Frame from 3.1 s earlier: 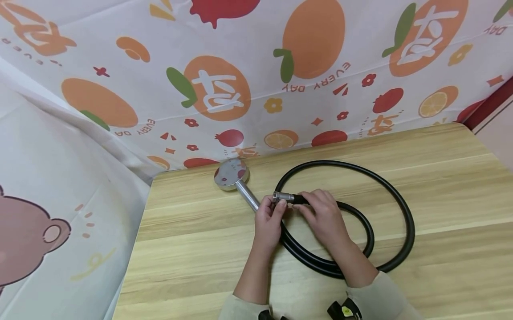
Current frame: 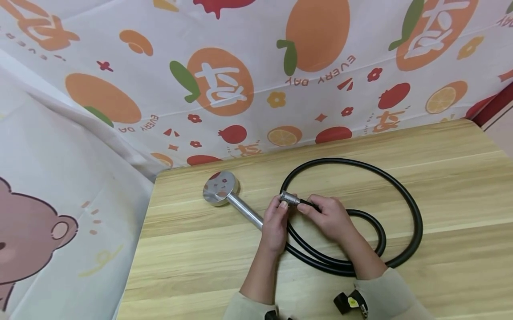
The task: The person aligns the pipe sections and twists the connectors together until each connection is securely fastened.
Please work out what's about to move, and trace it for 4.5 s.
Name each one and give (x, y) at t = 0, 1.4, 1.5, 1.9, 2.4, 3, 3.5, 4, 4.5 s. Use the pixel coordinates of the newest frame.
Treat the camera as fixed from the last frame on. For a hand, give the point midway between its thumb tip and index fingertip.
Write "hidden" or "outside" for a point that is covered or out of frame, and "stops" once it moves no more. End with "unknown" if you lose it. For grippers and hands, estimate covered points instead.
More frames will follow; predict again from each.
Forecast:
right hand: (292, 211) (291, 202) (291, 203) (292, 200) (291, 200) (290, 202) (289, 198) (290, 197) (286, 201)

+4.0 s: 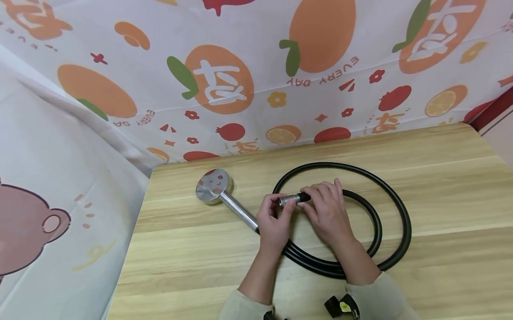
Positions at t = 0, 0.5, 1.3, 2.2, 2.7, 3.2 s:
black hose with chrome shower head: (304, 196) (301, 201) (304, 201) (305, 203) (306, 201) (317, 184)
right hand: (287, 198) (284, 202) (285, 204) (283, 206) (284, 203) (297, 191)

